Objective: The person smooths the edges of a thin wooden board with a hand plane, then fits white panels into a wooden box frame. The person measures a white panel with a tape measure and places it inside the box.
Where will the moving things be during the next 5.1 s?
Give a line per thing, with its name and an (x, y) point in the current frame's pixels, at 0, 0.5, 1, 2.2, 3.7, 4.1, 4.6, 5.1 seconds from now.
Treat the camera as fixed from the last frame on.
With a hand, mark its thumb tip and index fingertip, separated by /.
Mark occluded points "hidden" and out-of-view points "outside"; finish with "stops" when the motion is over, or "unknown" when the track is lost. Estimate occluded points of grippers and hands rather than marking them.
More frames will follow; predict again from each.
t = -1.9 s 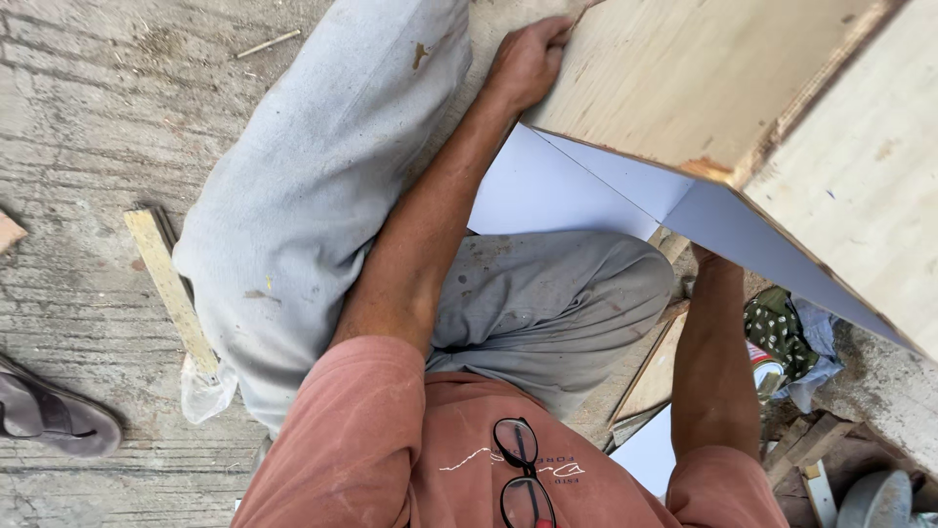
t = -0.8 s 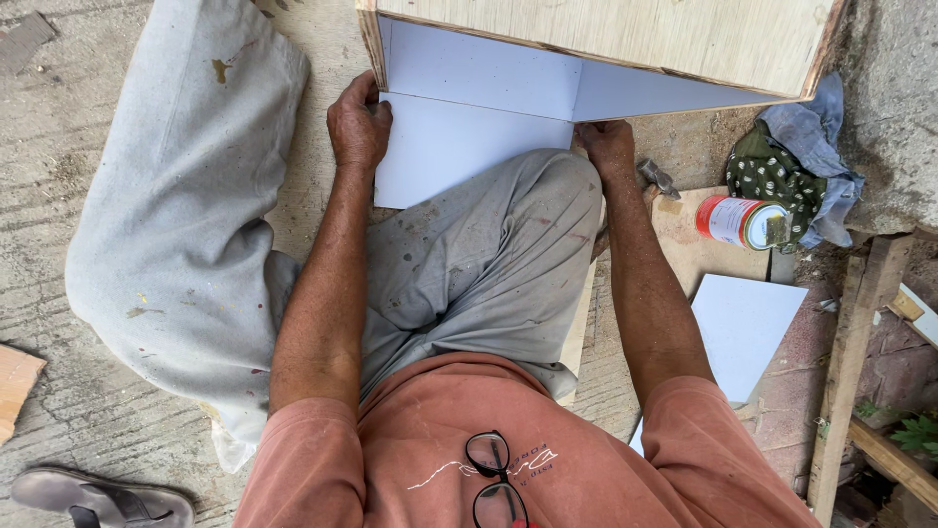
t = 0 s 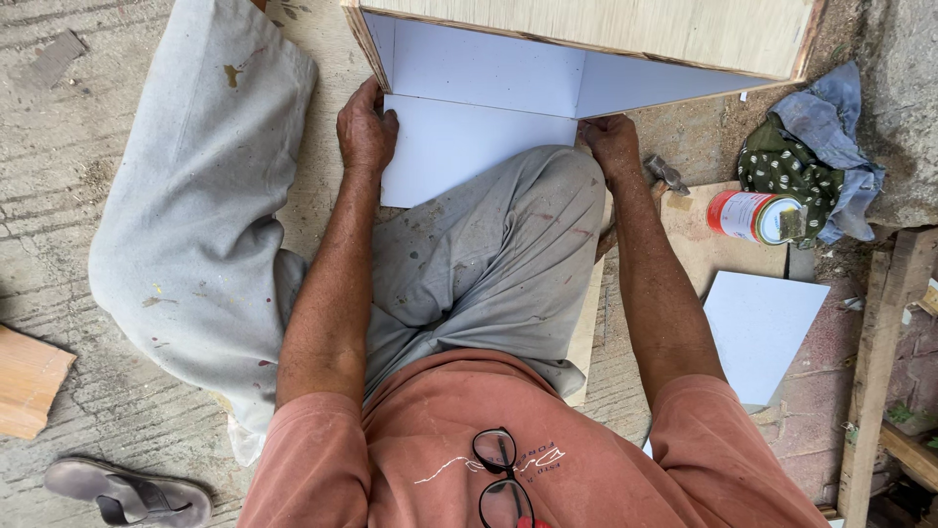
plywood box with white lining: (572, 47) (557, 29) stops
left hand: (392, 110)/(386, 75) (439, 362)/(433, 347) outside (466, 296)/(478, 286) (447, 302)/(456, 284) (435, 308)/(441, 289) (412, 304)/(415, 287) (406, 295)/(394, 287)
right hand: (578, 123)/(575, 112) (608, 185)/(619, 160) (600, 191)/(630, 160) (616, 185)/(645, 154) (591, 198)/(620, 165) (571, 202)/(603, 172) (535, 220)/(577, 190) (529, 226)/(566, 196)

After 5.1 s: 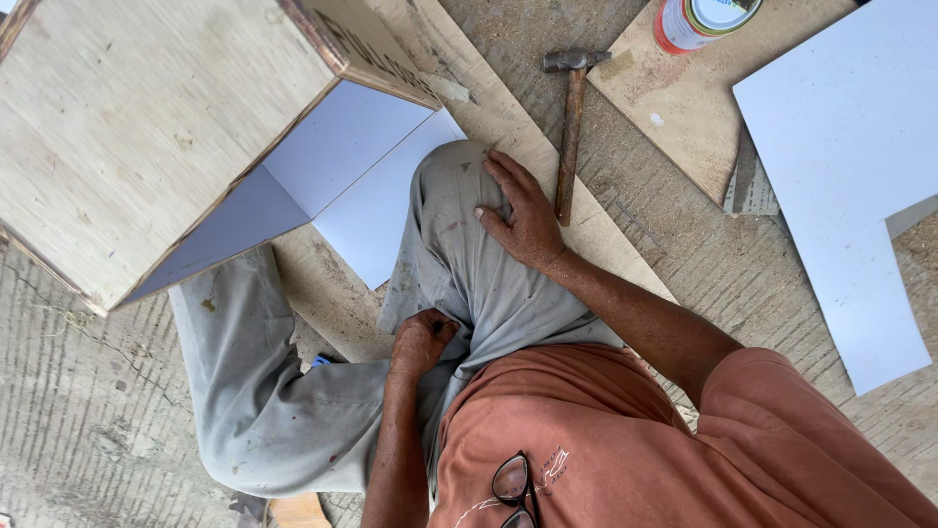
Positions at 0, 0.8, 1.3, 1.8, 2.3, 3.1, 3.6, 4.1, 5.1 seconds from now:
plywood box with white lining: (205, 139) (205, 139) (209, 63) outside outside stops
white square panel with small sticker: hidden hidden outside outside hidden hidden hidden (106, 129) (267, 294)
left hand: (455, 325)/(446, 323) (287, 260)/(243, 250) (262, 175)/(258, 188) (380, 1)/outside (361, 232)/(341, 236) (224, 115)/(214, 113) unknown
right hand: (480, 212)/(488, 161) (446, 117)/(454, 41) (411, 29)/(441, 27) outside outside (220, 14)/outside unknown

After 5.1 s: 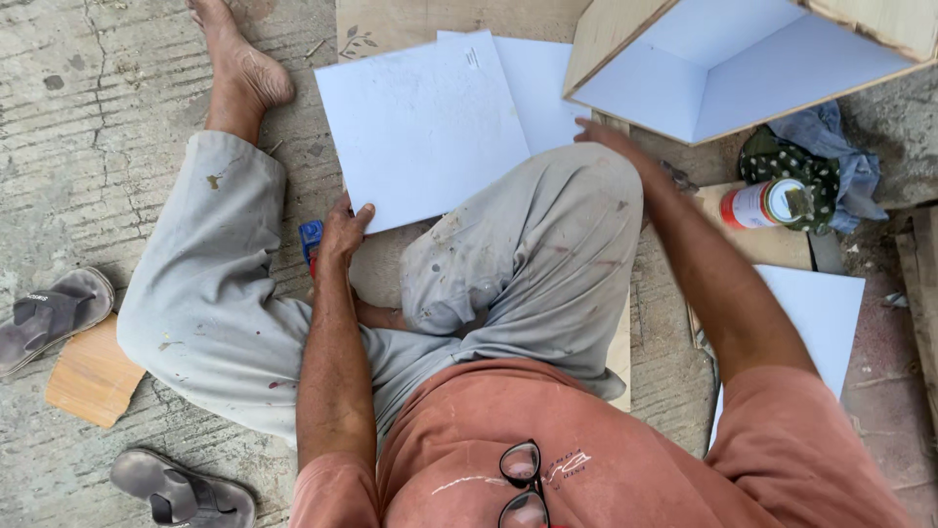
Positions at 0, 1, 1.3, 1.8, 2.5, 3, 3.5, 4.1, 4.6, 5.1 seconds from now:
white square panel with small sticker: (422, 129) (499, 149) (482, 158) (428, 140) (453, 126) (485, 152) stops
left hand: (377, 199)/(366, 180) (434, 203)/(415, 184) (428, 203)/(409, 190) (372, 201)/(371, 204) (394, 195)/(353, 166) (422, 241)/(400, 230) (444, 189)/(426, 177) (452, 193)/(434, 175) (458, 187)/(447, 181) (465, 192)/(459, 187)
right hand: (555, 150)/(560, 120) (586, 165)/(593, 153) (590, 168)/(582, 164) (553, 181)/(543, 174) (541, 224)/(531, 218) (576, 224)/(579, 212) (586, 154)/(584, 147) (576, 154)/(573, 146) (580, 152)/(581, 143) (581, 152)/(585, 143)

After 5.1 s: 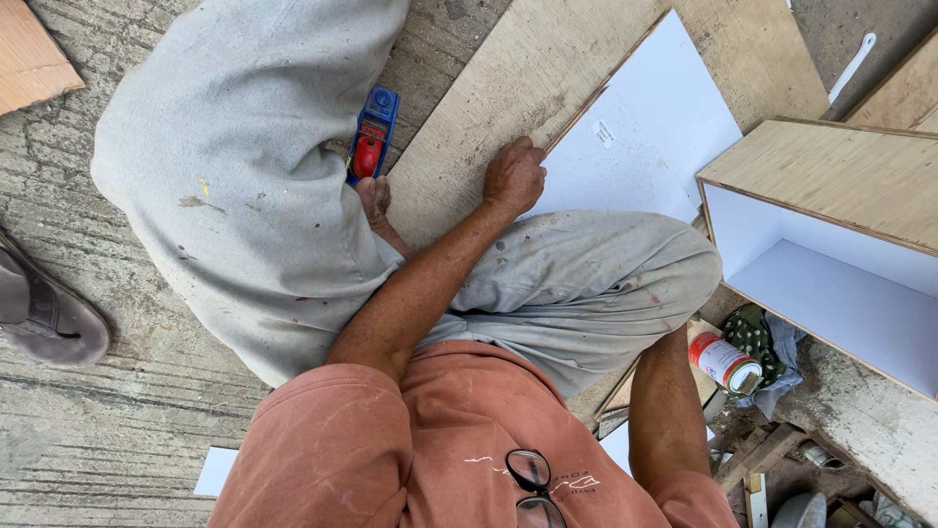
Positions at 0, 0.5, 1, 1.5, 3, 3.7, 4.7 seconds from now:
white square panel with small sticker: (619, 173) (617, 174) (617, 169) (618, 166) (679, 102) (556, 60) (544, 75)
left hand: (544, 172)/(541, 161) (544, 171)/(539, 161) (548, 168)/(540, 154) (540, 173)/(530, 165) (687, 63)/outside (431, 72)/(418, 18) (405, 91)/(399, 48)
right hand: (665, 230)/(668, 220) (665, 227)/(670, 218) (667, 218)/(675, 209) (667, 218)/(676, 208) (659, 213)/(671, 168) (604, 120)/(624, 110) (638, 44)/(669, 3)

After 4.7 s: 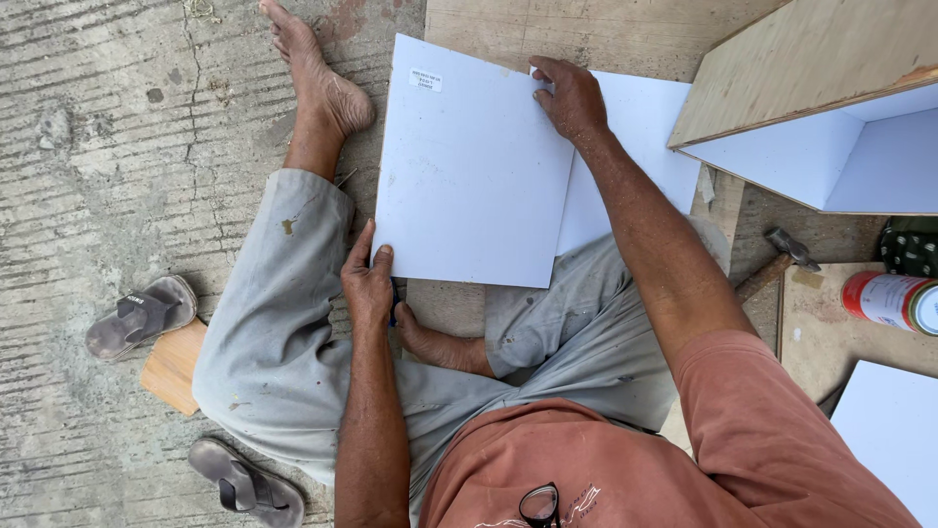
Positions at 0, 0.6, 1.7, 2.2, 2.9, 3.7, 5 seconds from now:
plywood box with white lining: (828, 110) (828, 110) (828, 110) (828, 110) (932, 93) (731, 40) (670, 10)
white square panel with small sticker: (473, 169) (497, 164) (509, 156) (512, 158) (515, 152) (493, 176) (512, 202)
left hand: (386, 247)/(371, 224) (412, 214)/(394, 194) (441, 212)/(417, 191) (438, 213)/(416, 194) (461, 228)/(437, 194) (466, 220)/(440, 182) (487, 143)/(435, 117)
right hand: (532, 95)/(530, 54) (547, 213)/(574, 177) (563, 201)/(590, 169) (585, 180)/(621, 156) outside outside (644, 131)/(652, 128)

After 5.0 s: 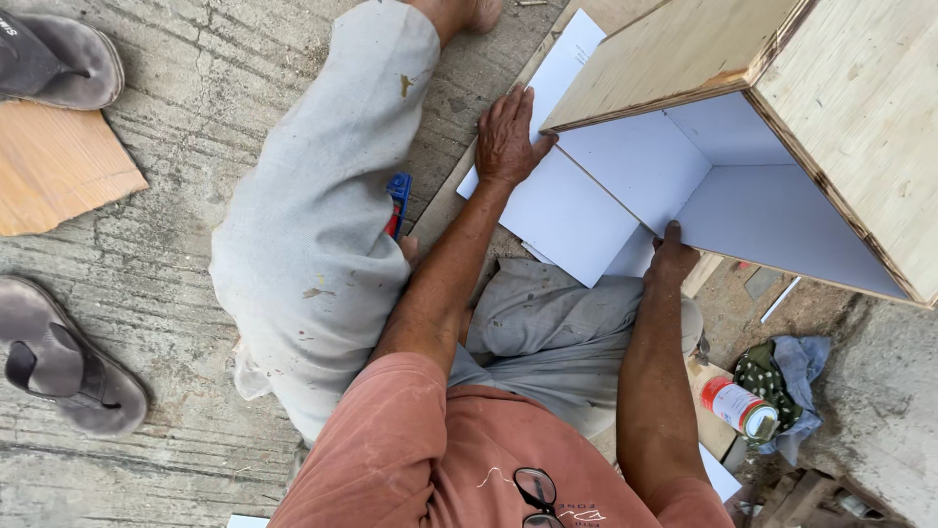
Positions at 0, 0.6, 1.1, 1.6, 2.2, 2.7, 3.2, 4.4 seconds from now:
plywood box with white lining: (769, 139) (747, 115) (733, 114) (714, 100) (718, 104) (741, 170) (716, 200) (611, 25)
left hand: (559, 135)/(529, 77) (541, 110)/(530, 69) stops
right hand: (674, 208)/(675, 208) (668, 200)/(663, 199) (668, 199)/(655, 203) (671, 198)/(660, 200) (665, 202)/(664, 198) (656, 204)/(658, 208) (644, 203)/(653, 210) (681, 138)/(697, 107)

